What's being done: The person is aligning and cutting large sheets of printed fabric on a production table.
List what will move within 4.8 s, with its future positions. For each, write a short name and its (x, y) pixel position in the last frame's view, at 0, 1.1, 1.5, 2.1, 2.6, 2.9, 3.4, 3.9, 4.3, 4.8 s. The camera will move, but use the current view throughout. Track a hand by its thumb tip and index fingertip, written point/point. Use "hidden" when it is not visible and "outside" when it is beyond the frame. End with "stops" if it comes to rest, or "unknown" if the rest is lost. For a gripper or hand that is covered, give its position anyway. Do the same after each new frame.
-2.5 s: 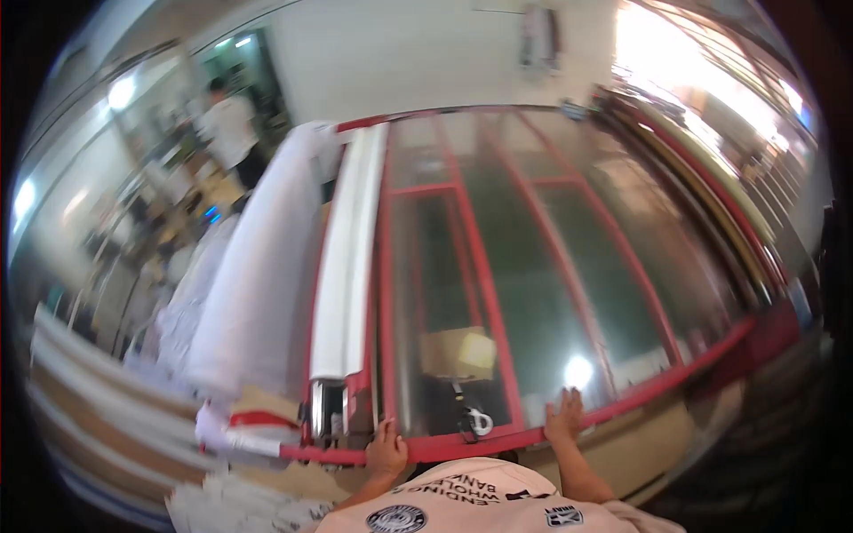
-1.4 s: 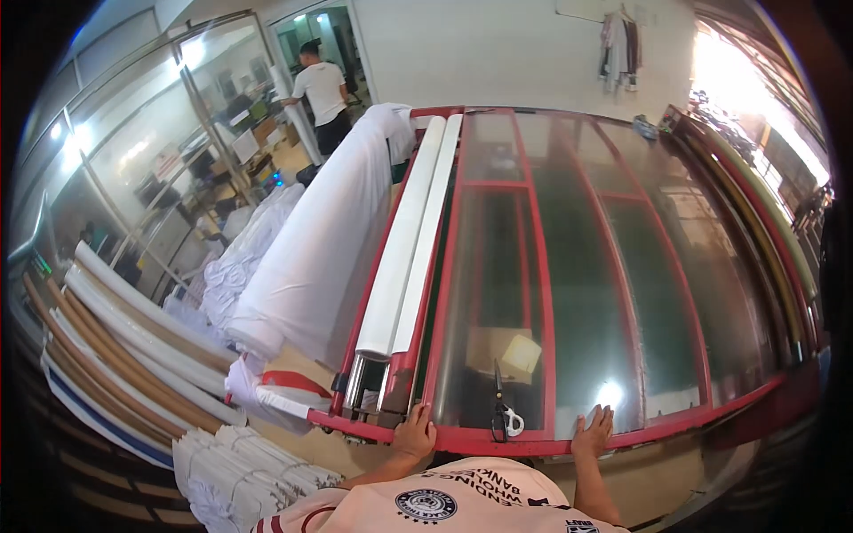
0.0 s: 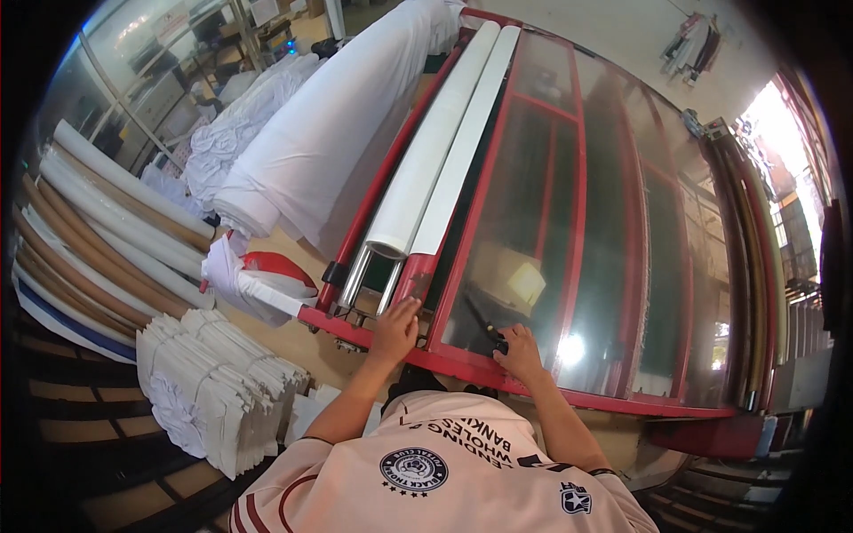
paper sheet printed with red jersey panels: (465, 140) (467, 140) (470, 141) (476, 139) (501, 140) (518, 144) (552, 146) (577, 148) (592, 156) (599, 166)
left hand: (416, 321)/(418, 305) (382, 242)/(394, 244) (371, 249)/(383, 250) (360, 247)/(380, 251) (355, 250)/(369, 255) (352, 255)/(365, 258) (351, 251)/(365, 257) (350, 249)/(369, 257) (352, 251)/(365, 256) (452, 276)/(460, 280)
right hand: (496, 353)/(503, 332) (433, 246)/(435, 252) (442, 258)/(444, 264) (454, 254)/(455, 258) (524, 247)/(528, 255) (583, 253)/(584, 260) (665, 236)/(666, 243) (738, 246)/(737, 247) (772, 272)/(771, 272) (765, 305)/(763, 303)

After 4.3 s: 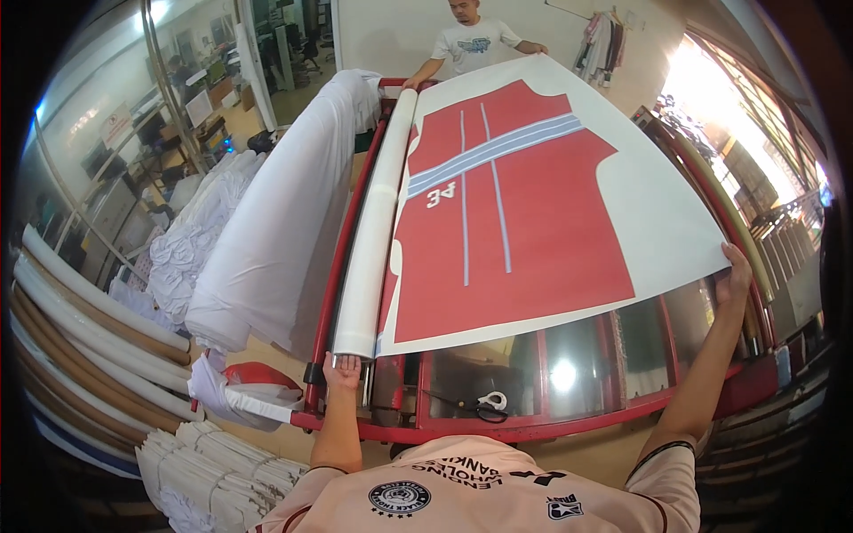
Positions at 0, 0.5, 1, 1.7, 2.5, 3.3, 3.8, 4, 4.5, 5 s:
scissors with black and white handles: (476, 406) (476, 406) (476, 406) (476, 406) (476, 406) (462, 398) (496, 400) (501, 401) (500, 407) (491, 409)
paper sheet printed with red jersey panels: (526, 203) (540, 208) (588, 220) (624, 229) (600, 227) (592, 233) stops
left hand: (325, 349)/(339, 351) (424, 355)/(433, 355) (522, 338)/(522, 341) (634, 342)/(637, 346) (447, 430)/(431, 422) (414, 372)/(409, 367) (443, 383)/(442, 378) (429, 371)/(422, 366) (412, 347)/(416, 350) (452, 350)/(451, 355)
right hand: (726, 242)/(725, 242) (732, 267)/(730, 266) (735, 289)/(733, 289) (648, 333)/(646, 344) (651, 344)/(652, 345) (481, 409)/(485, 397) (499, 425)/(510, 416) (506, 417)/(504, 422) (516, 421)/(501, 416) (488, 414)/(483, 430)

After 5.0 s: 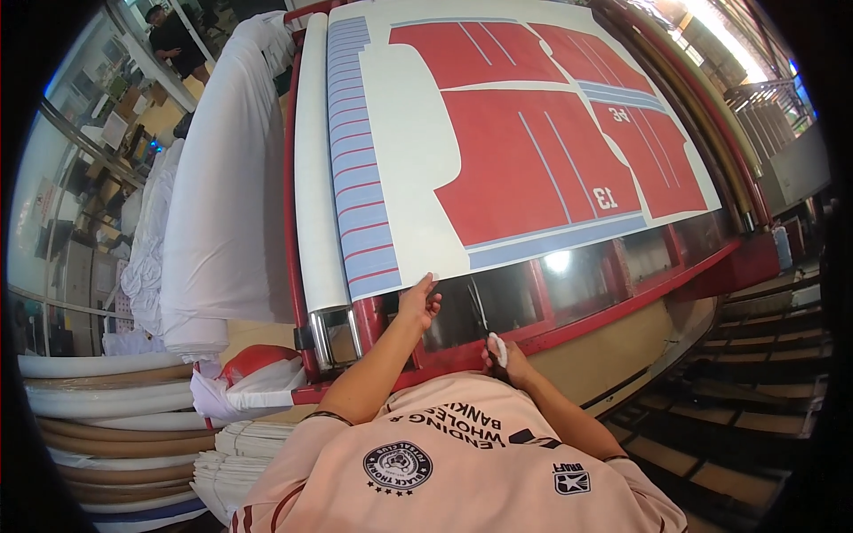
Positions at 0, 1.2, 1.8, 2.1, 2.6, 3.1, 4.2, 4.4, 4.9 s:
scissors with black and white handles: (488, 330) (443, 239) (426, 164) (416, 126) (400, 79) (445, 129) (526, 325) (519, 331) (577, 351)
paper sheet printed with red jersey panels: (553, 113) (552, 105) (546, 90) (543, 86) (535, 90) (556, 100) (556, 100) (555, 102) (561, 94)
roll of white transfer paper: (312, 157) (312, 157) (312, 157) (312, 157) (312, 157) (312, 157) (296, 143) (313, 138) (313, 138)
left hand: (430, 273)/(431, 279) (438, 280)/(441, 287) (439, 287)/(444, 296) (441, 291)/(446, 300) (446, 305)/(453, 314) (421, 297)/(429, 301) (323, 248)/(307, 238) (439, 240)/(415, 226) (477, 258)/(477, 256)
right hand: (487, 337)/(485, 354) (439, 250)/(446, 269) (419, 162)/(426, 180) (408, 124)/(416, 137) (391, 73)/(396, 81) (440, 139)/(445, 147) (528, 356)/(541, 349) (524, 350)/(534, 338) (581, 378)/(588, 367)

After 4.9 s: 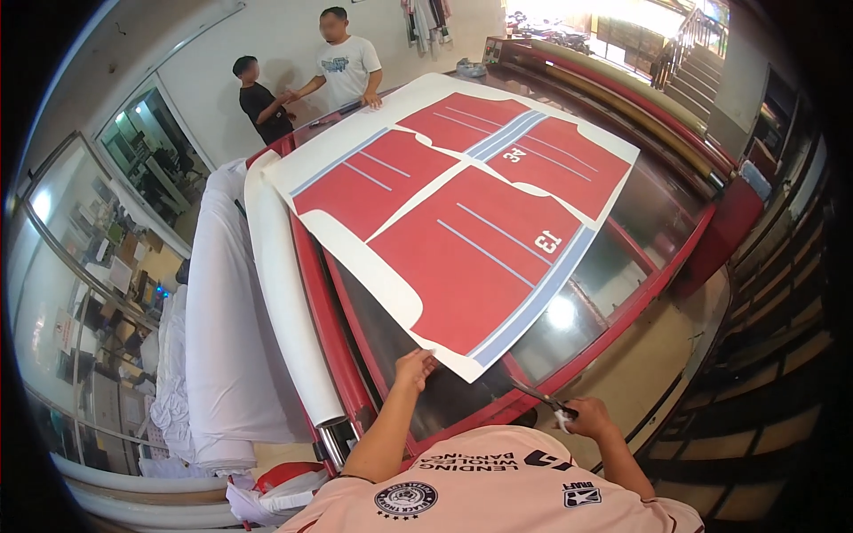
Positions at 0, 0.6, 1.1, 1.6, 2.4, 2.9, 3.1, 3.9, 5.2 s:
scissors with black and white handles: (549, 401) (511, 409) (483, 392) (476, 392) (468, 397) (468, 397) (468, 397) (476, 367) (465, 379)
paper sheet printed with red jersey panels: (467, 173) (468, 184) (467, 192) (467, 192) (450, 179) (428, 174) (412, 179) (447, 183) (447, 183)
left hand: (429, 350)/(429, 348) (580, 382)/(588, 364) (377, 356)/(357, 347) (357, 344)/(346, 346) (349, 348)/(336, 334) (387, 351)/(371, 333) (399, 359)/(383, 342) (402, 368)/(389, 351) (253, 432)/(261, 446)
right hand: (561, 424)/(567, 412) (509, 411)/(511, 389) (495, 400)/(490, 382) (482, 395)/(472, 377) (544, 330)/(559, 311) (481, 342)/(489, 316) (477, 376)/(475, 362) (479, 377)/(483, 384) (492, 397)/(489, 371)

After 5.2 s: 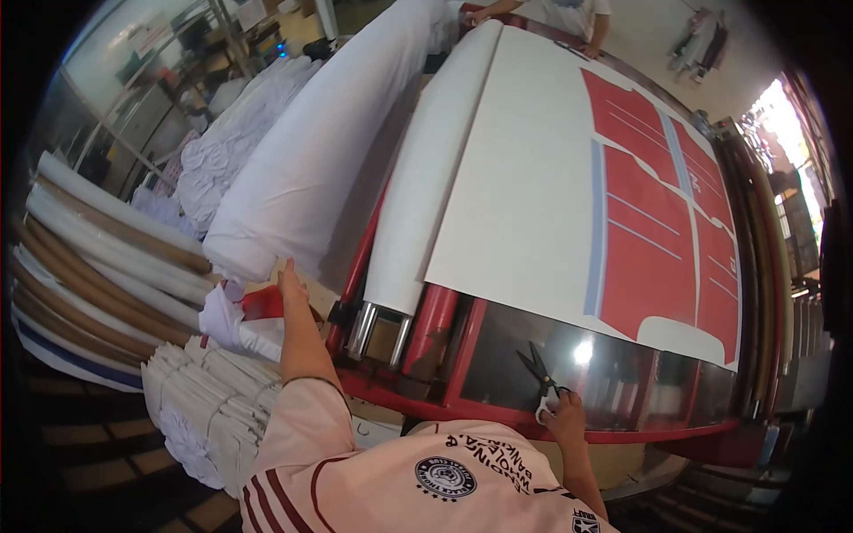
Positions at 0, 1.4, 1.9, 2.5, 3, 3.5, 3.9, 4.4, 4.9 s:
bolt of white fabric: (320, 147) (450, 87) (672, 196) (673, 233) (725, 280) (713, 284) (694, 287) (679, 298) (689, 295)
left hand: (288, 254)/(281, 268) (359, 169)/(416, 130) (751, 320)/(758, 295) (648, 338)/(648, 318) (653, 299)/(641, 287) (653, 334)/(639, 321) (560, 356)/(550, 346) (524, 371)/(516, 366) (594, 398)/(573, 389)
right hand: (544, 414)/(562, 392) (582, 435)/(593, 430) (651, 442)/(647, 424) (761, 352)/(762, 339) (772, 399)/(772, 389) (740, 387)/(735, 380) (715, 396)/(710, 392) (708, 414)/(710, 419) (716, 381)/(720, 380)

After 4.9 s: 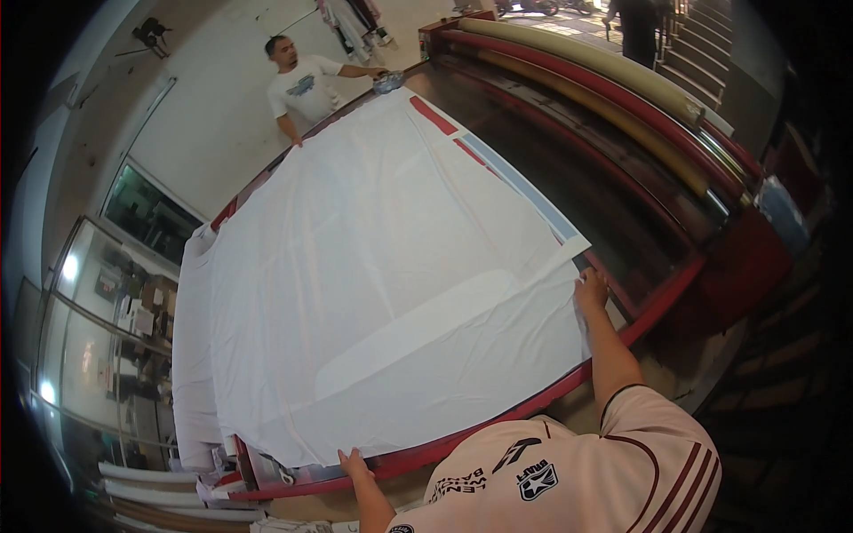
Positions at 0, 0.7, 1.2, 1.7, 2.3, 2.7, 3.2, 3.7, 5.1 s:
bolt of white fabric: (380, 293) (382, 285) (382, 289) (381, 288) (382, 271) (383, 268) (390, 258) (403, 244) (422, 251)
left hand: (355, 449)/(338, 450) (369, 446)/(350, 443) (370, 445)/(351, 443) (366, 447)/(351, 446) (357, 431)/(352, 430) (356, 425)/(349, 425) (388, 419)/(381, 418) (392, 426)/(385, 425) (405, 431)/(384, 423)
right hand: (577, 283)/(584, 274) (576, 282)/(583, 279) (586, 273)/(588, 273) (583, 268)/(587, 267) (605, 236)/(607, 238) (612, 227)/(613, 228) (618, 244)/(620, 242) (578, 209)/(587, 201) (619, 243)/(627, 239)

